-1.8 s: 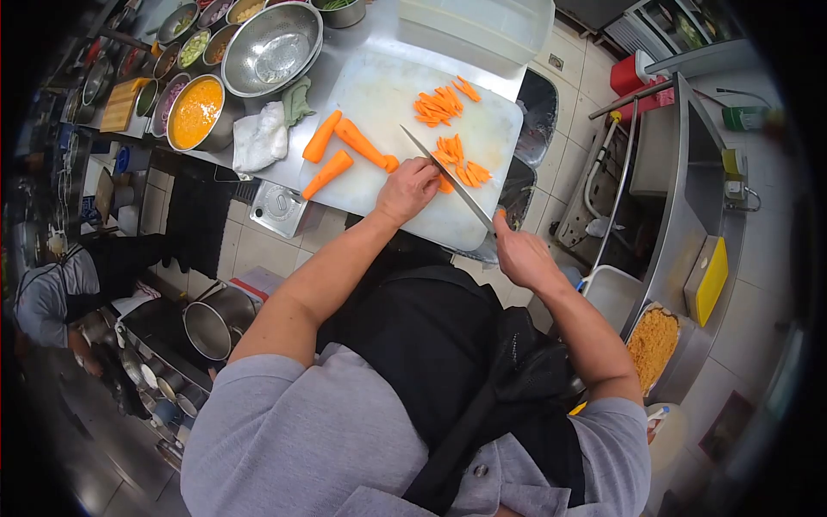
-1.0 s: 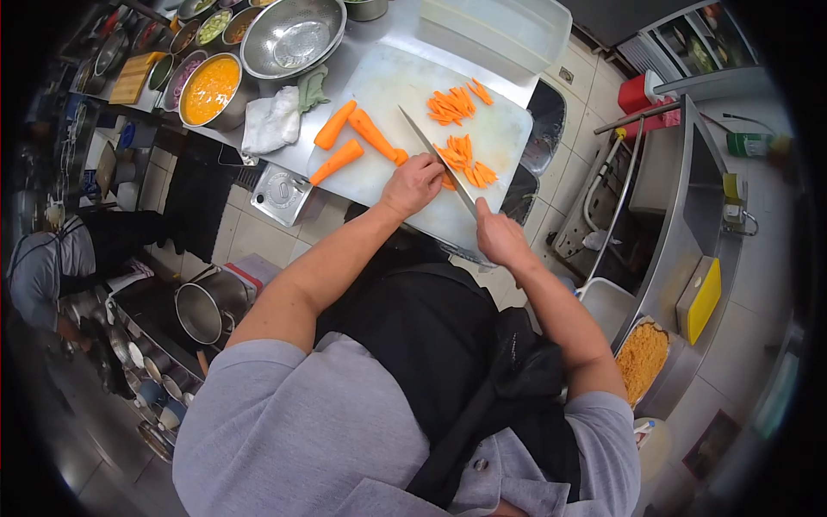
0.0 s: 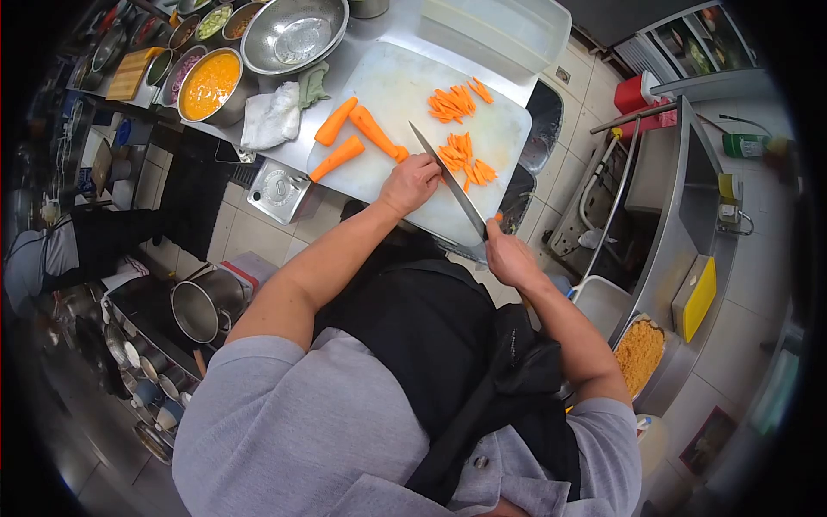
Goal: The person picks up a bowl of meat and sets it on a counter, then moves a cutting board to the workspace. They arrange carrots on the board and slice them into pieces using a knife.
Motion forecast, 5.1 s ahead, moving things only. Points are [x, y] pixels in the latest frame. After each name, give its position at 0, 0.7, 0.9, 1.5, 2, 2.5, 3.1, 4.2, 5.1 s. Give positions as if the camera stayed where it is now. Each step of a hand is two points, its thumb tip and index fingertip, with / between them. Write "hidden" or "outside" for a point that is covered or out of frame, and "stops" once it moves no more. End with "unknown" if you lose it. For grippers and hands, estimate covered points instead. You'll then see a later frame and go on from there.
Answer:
small rounded carrot slice: [402, 153] [402, 153] [402, 153] [402, 153] [402, 153] [404, 156] [435, 180] [430, 163] [430, 164]
left hand: [436, 173]/[437, 171] [409, 191]/[415, 180] [446, 186]/[455, 179] [445, 182]/[449, 179] [442, 182]/[444, 181] [404, 155]/[410, 149] [432, 181]/[435, 175] [429, 172]/[432, 167] [426, 168]/[429, 165]
right hand: [491, 241]/[496, 230] [495, 225]/[499, 213] [494, 221]/[499, 211] [498, 236]/[497, 224] [496, 236]/[496, 225] [492, 241]/[497, 230] [496, 241]/[494, 228] [487, 232]/[491, 223] [481, 225]/[486, 214]

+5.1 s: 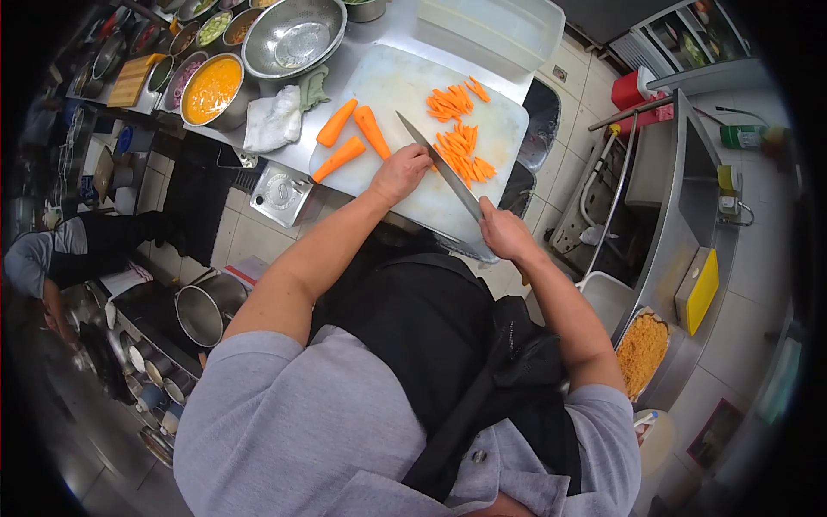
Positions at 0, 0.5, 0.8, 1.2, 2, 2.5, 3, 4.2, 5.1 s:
large chef's knife with yellow handle: [459, 187] [456, 190] [468, 187] [467, 188] [527, 213] [555, 237] [541, 250] [489, 219] [490, 223]
whole peeled carrot: [372, 132] [372, 132] [372, 132] [393, 145] [441, 180] [441, 180] [441, 180] [444, 186] [437, 197]
bunch of cut carrot sticks: [463, 153] [463, 153] [463, 153] [463, 153] [466, 152] [455, 136] [460, 110] [442, 108] [442, 108]
left hand: [426, 166]/[429, 163] [425, 165]/[427, 163] [405, 161]/[418, 154] [380, 135]/[393, 129] [464, 176]/[482, 145] [488, 188]/[500, 174] [466, 108]/[473, 98] [429, 185]/[433, 173] [429, 195]/[432, 177]
right hand: [482, 221]/[486, 210] [479, 224]/[483, 213] [490, 229]/[495, 217] [489, 225]/[493, 214] [555, 259]/[563, 226] [558, 303]/[573, 277] [545, 316]/[559, 291] [519, 258]/[522, 250] [519, 260]/[524, 251]

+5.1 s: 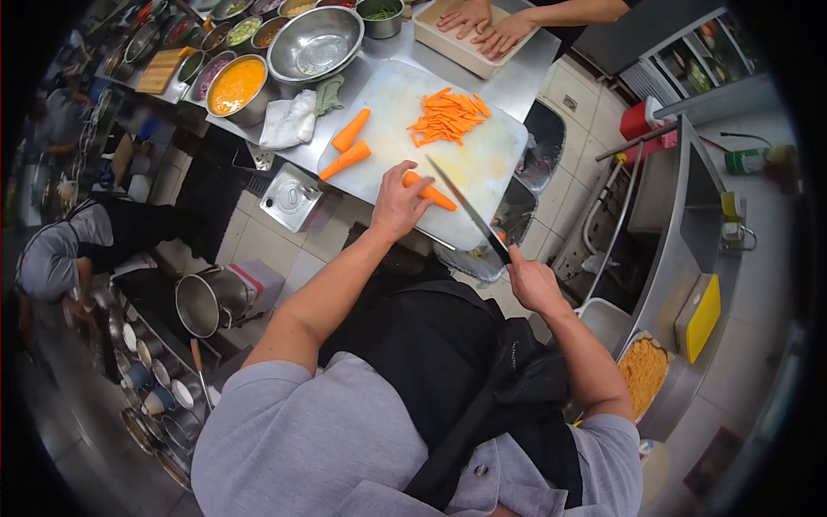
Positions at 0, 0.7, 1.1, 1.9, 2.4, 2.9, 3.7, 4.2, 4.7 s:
large chef's knife with yellow handle: [483, 229] [481, 211] [488, 214] [453, 226] [461, 234] [467, 234] [462, 239] [466, 236] [505, 205]
whole peeled carrot: [428, 191] [427, 202] [397, 222] [495, 226] [516, 246] [515, 260] [508, 246] [519, 248] [537, 268]
left hand: [426, 199]/[430, 181] [417, 199]/[421, 177] [401, 201]/[390, 178] [457, 179]/[475, 179] [472, 190]/[492, 205] [477, 203]/[488, 217] [474, 196]/[481, 201] [483, 189]/[494, 206] [510, 207]/[516, 227]
right hand: [510, 266]/[515, 258] [517, 251]/[518, 239] [518, 258]/[510, 241] [488, 260]/[502, 210] [499, 267]/[513, 235] [503, 267]/[518, 241] [500, 272]/[513, 243] [506, 269]/[516, 239] [530, 260]/[535, 244]

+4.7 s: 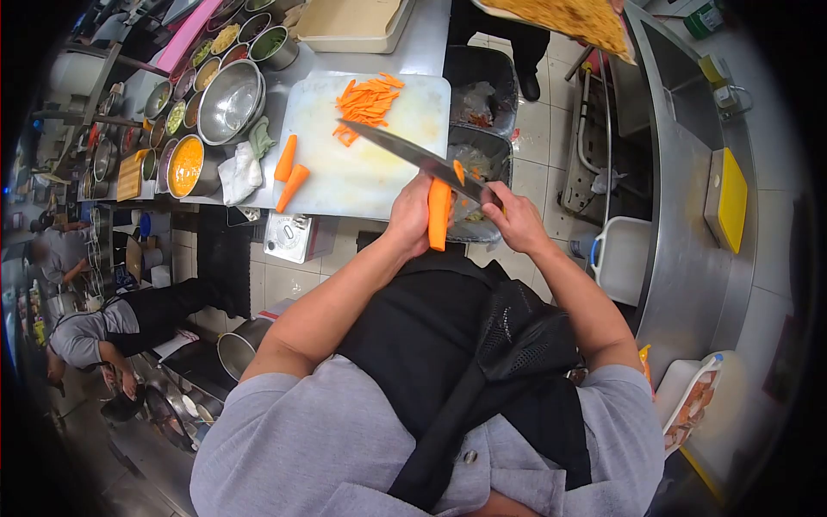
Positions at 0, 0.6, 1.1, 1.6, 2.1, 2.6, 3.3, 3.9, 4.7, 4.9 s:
large chef's knife with yellow handle: [432, 163] [471, 181] [513, 239] [519, 198] [408, 162] [393, 173] [392, 173] [390, 174] [385, 179] [380, 176]
whole peeled carrot: [439, 213] [479, 231] [453, 206] [397, 178] [357, 181] [362, 172] [363, 173] [361, 173] [354, 176] [354, 175]
left hand: [426, 162]/[446, 178] [487, 254]/[499, 200] [469, 222]/[479, 182] [413, 164]/[404, 151] [341, 180]/[344, 165] [360, 177]/[361, 167] [360, 176]/[362, 166] [355, 174]/[356, 166] stops
right hand: [479, 206]/[486, 187] [506, 237]/[520, 208] [542, 288]/[550, 266] [552, 257]/[547, 239] [461, 180]/[455, 166] [446, 189]/[440, 180] [437, 192]/[434, 183] [434, 193]/[432, 185] [429, 203]/[426, 193] [422, 199]/[421, 189]

